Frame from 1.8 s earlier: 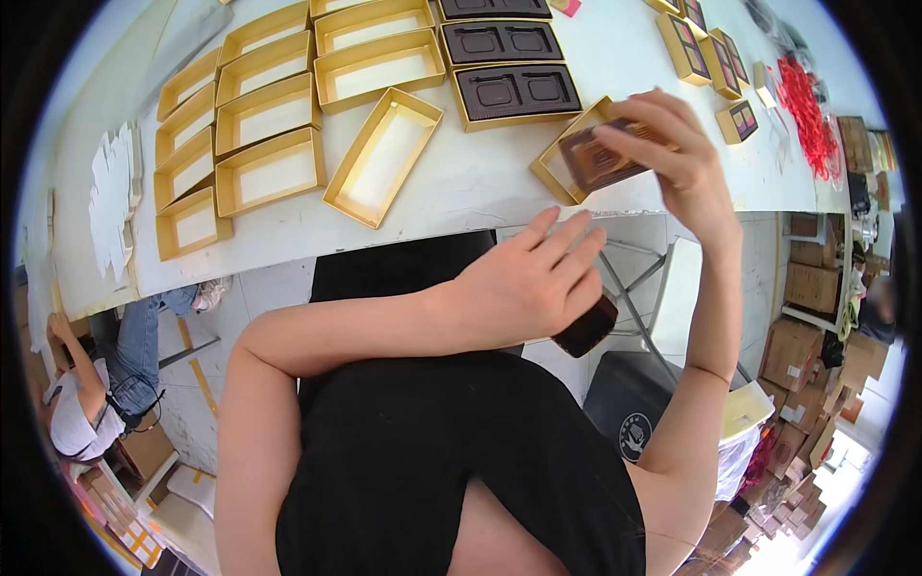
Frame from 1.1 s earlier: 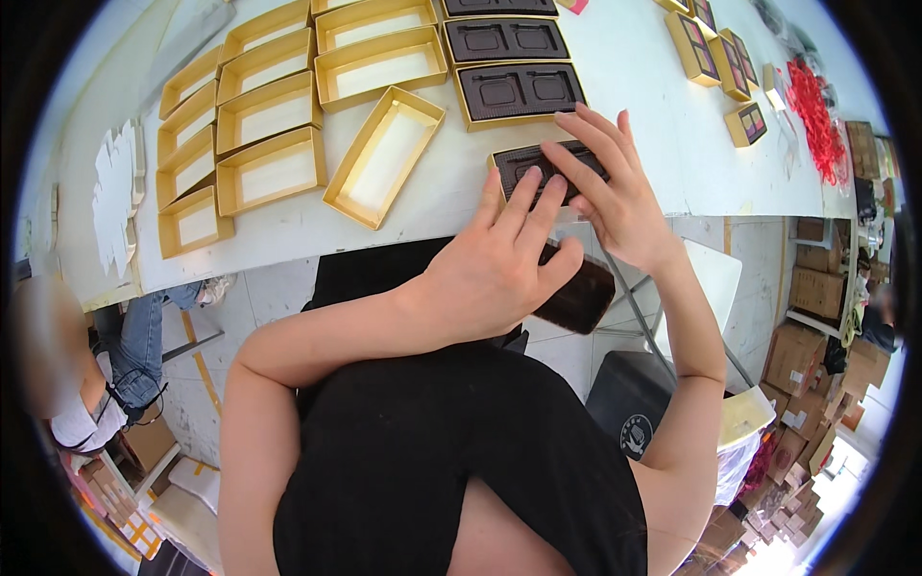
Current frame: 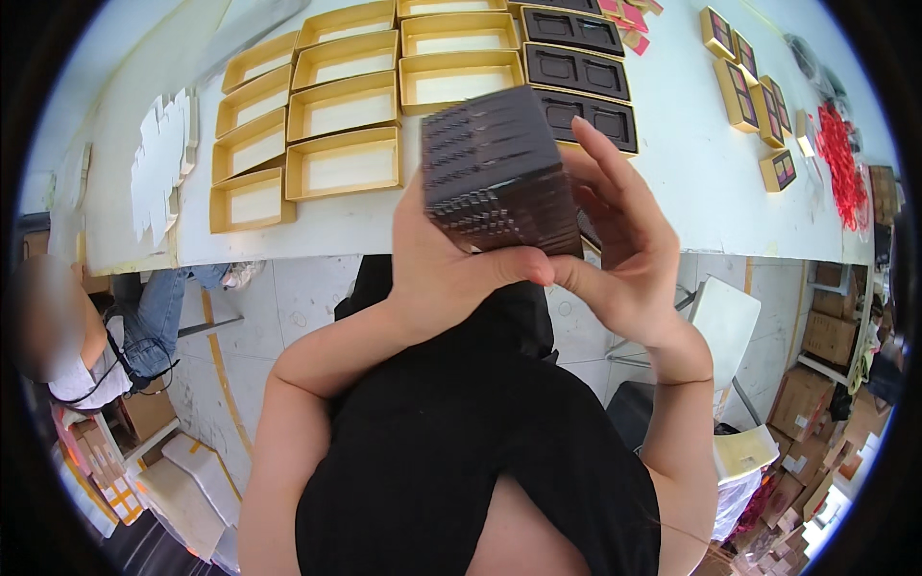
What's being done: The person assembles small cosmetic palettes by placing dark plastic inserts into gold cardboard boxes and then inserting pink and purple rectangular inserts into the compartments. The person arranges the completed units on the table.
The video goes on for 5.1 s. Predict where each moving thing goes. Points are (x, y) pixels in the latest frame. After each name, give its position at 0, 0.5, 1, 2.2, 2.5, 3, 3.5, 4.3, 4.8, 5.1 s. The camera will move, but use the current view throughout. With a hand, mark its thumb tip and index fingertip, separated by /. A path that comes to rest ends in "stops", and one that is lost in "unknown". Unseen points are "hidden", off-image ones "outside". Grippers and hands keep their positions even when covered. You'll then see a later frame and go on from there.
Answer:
stack of dark plastic inserts: (500, 176) (489, 289) (440, 310) (456, 295) (459, 295) (394, 159) (408, 164) (432, 147) stops
gold cardboard box: (454, 166) (484, 170) (478, 212) (485, 205) (477, 206) (469, 202) (459, 196) stops
dark plastic insert: hidden (573, 183) (499, 186) (468, 199) (466, 201) (462, 197) stops
left hand: (559, 279)/(518, 151) (458, 304)/(469, 249) (404, 306)/(417, 263) (419, 307)/(424, 266) (424, 308)/(427, 263) (427, 210)/(400, 121) (389, 196)/(389, 115) (403, 190)/(410, 115) stops
right hand: (528, 269)/(568, 126) (574, 216)/(582, 156) (519, 227)/(489, 175) (520, 218)/(494, 144) (517, 217)/(494, 180) (401, 257)/(442, 86) (482, 97)/(440, 48) (493, 72)/(471, 14) (524, 72)/(519, 48) (508, 109)/(497, 69)

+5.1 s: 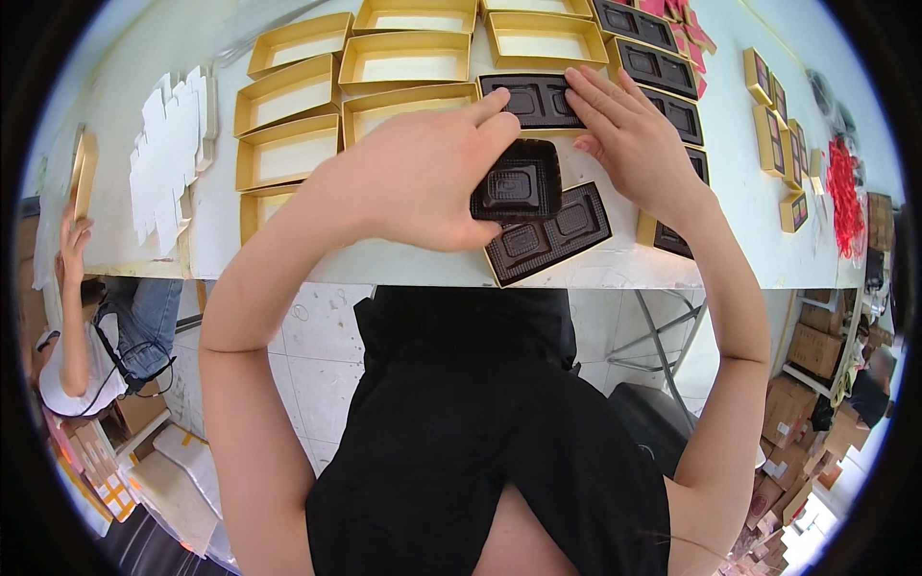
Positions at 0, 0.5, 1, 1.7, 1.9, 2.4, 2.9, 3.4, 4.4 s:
stack of dark plastic inserts: (516, 181) (524, 32) (490, 100) (502, 109) (500, 108) (487, 48) outside outside outside
dark plastic insert: (537, 101) (554, 120) stops
gold cardboard box: (537, 105) (554, 125) stops
dark plastic insert: hidden hidden (553, 29) (531, 44) (528, 42) (550, 38) (527, 56) stops
dark plastic insert: hidden hidden hidden hidden hidden hidden hidden outside (543, 16)
left hand: (480, 220)/(494, 136) (564, 47)/(521, 10) (453, 130)/(473, 53) (466, 142)/(476, 69) (462, 140)/(474, 69) (491, 97)/(491, 28) outside outside outside
right hand: (579, 139)/(575, 97) (544, 73)/(551, 6) (592, 45)/outside (599, 57)/(574, 40) (592, 57)/(573, 43) (600, 57)/(573, 41) outside (555, 15)/outside (560, 7)/(575, 3)

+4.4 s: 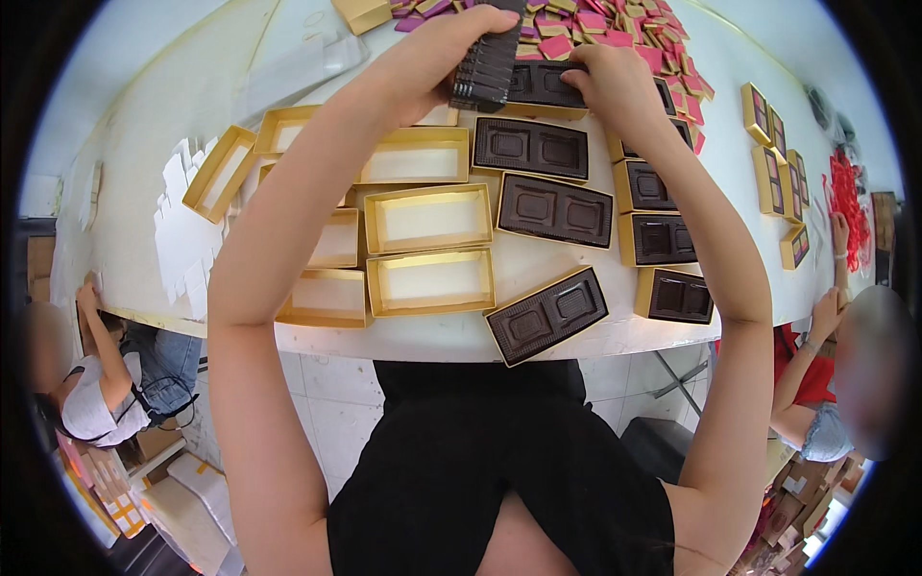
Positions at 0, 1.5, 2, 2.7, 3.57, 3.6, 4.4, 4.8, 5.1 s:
stack of dark plastic inserts: (487, 60) (301, 55) (358, 55) (367, 54) (306, 49) (335, 45) (373, 84) stops
dark plastic insert: (545, 84) hidden (474, 111) stops
dark plastic insert: hidden (410, 76) (402, 93) (410, 94) (416, 100) stops
dark plastic insert: hidden hidden hidden hidden (450, 114) (449, 115) (443, 123) (431, 121) (441, 126)
left hand: (503, 19)/(507, 37) (274, 18)/(306, 16) (340, 22)/(361, 35) (357, 17)/(376, 30) (292, 77)/(292, 69) (322, 98)/(323, 88) (373, 173)/(369, 121) stops
right hand: (560, 75)/(575, 68) (457, 89)/(432, 42) (427, 98)/(420, 71) (475, 94)/(443, 78) (450, 144)/(421, 94) (452, 149)/(420, 102) (432, 158)/(417, 114) (412, 161)/(394, 131) (472, 150)/(456, 132)

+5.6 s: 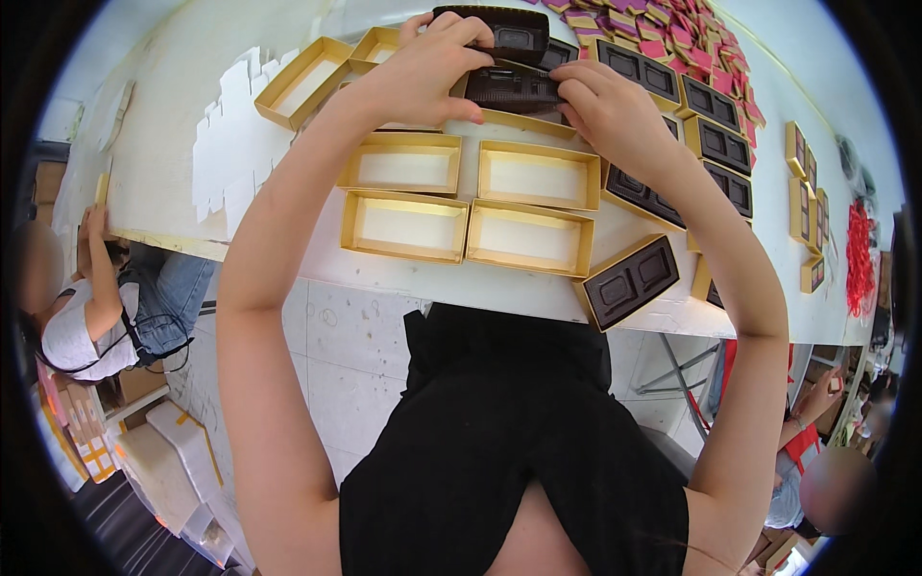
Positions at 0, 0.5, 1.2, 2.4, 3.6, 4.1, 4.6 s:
stack of dark plastic inserts: (498, 32) (501, 31) hidden (149, 58) (410, 289) (461, 274) (437, 277)
gold cardboard box: (539, 176) (539, 176) (539, 176) (539, 176) (513, 190) (518, 190) (509, 180)
left hand: (471, 116)/(483, 66) (473, 120)/(482, 63) (445, 72)/outside (146, 64)/(136, 64) (462, 217)/(452, 133) (492, 229)/(470, 126) (484, 224)/(468, 115)
right hand: (564, 104)/(563, 91) (579, 109)/(571, 94) (572, 139)/(545, 101) (796, 53)/(783, 49) (524, 208)/(557, 154) (581, 203)/(566, 160) (543, 195)/(540, 168)

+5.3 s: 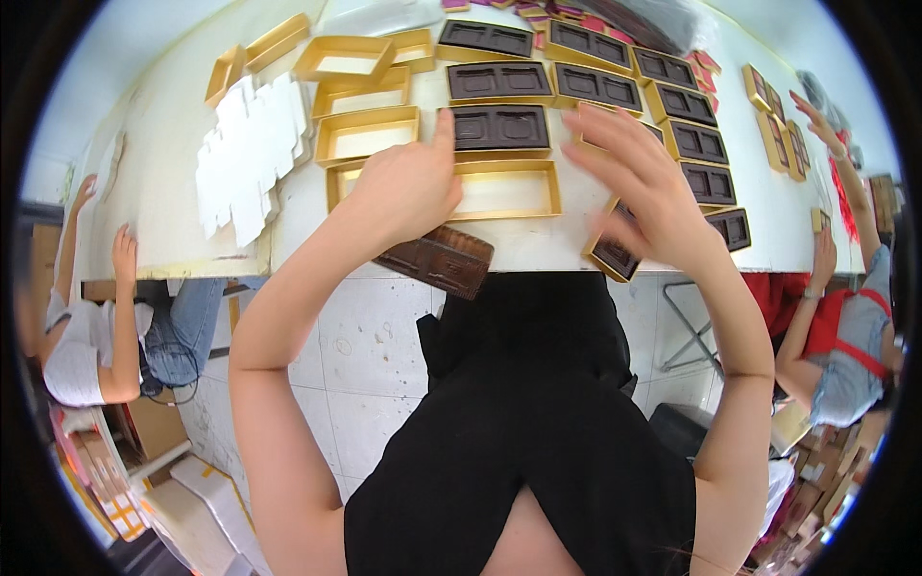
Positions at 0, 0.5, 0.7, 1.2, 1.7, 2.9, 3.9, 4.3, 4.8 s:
stack of dark plastic inserts: (436, 259) (480, 254) (471, 226) hidden hidden hidden hidden hidden hidden
gold cardboard box: (615, 248) (630, 172) (654, 177) stops
dark plastic insert: (618, 248) (634, 171) (657, 175) stops
dark plastic insert: (494, 127) (512, 116) (528, 123) stops
gold cardboard box: (494, 134) (511, 122) (528, 127) stops
dark plastic insert: hidden hidden hidden (576, 249) (531, 189) (528, 200) (538, 180) stops
gold cardboard box: (501, 190) (501, 190) (501, 190) (501, 190) (528, 199) (527, 212) (536, 185) (543, 183) (543, 183)
gold cardboard box: (344, 59) (344, 59) (344, 59) (344, 59) (344, 59) (344, 59) (354, 54) (268, 63) (311, 246)
left hand: (450, 181)/(439, 110) (501, 173)/(502, 112) (491, 112)/(473, 109) (530, 179)/(530, 162) (496, 230)/(502, 153) (497, 249)/(498, 203) (346, 72)/(345, 20) (276, 85)/(259, 50) (301, 280)/(309, 216)
right hand: (581, 225)/(569, 150) (595, 202)/(644, 133) (688, 239)/(720, 194) (596, 260)/(559, 238) (540, 228)/(515, 196) (553, 264)/(553, 194) (540, 228)/(544, 145) (558, 229)/(560, 155) (598, 226)/(609, 161)

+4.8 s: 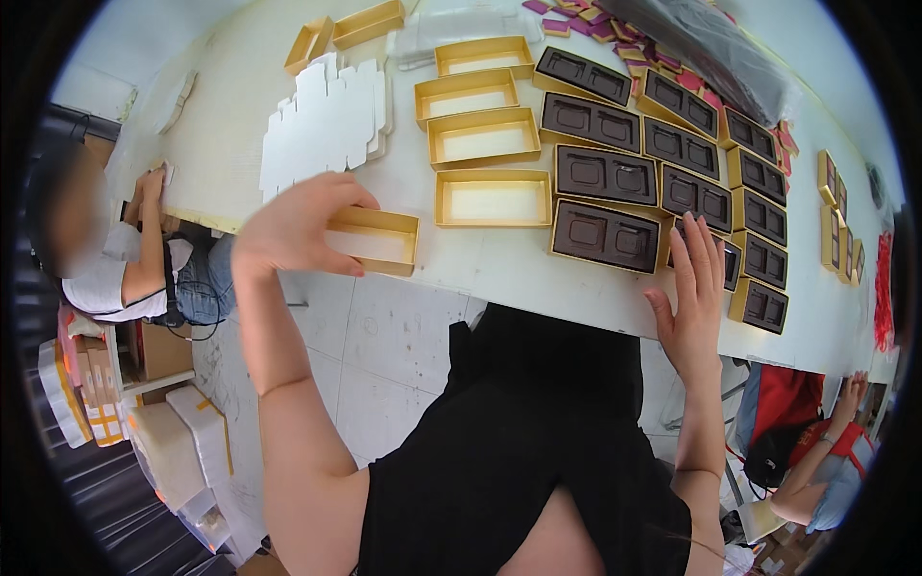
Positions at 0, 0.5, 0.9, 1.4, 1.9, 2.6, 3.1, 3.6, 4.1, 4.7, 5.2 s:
gold cardboard box: (367, 240) (488, 252) (501, 233) (491, 238) stops
clear plastic bag of dark inserts: (699, 50) (699, 50) (699, 50) (694, 44) outside (708, 34) (781, 117) (702, 25) outside outside outside
left hand: (351, 271)/(372, 211) (480, 285)/(504, 221) (488, 282)/(513, 209) (725, 38)/(725, 36) unknown
right hand: (645, 287)/(672, 230) (633, 286)/(656, 225) (790, 127)/(796, 109) (778, 92)/(775, 98) unknown

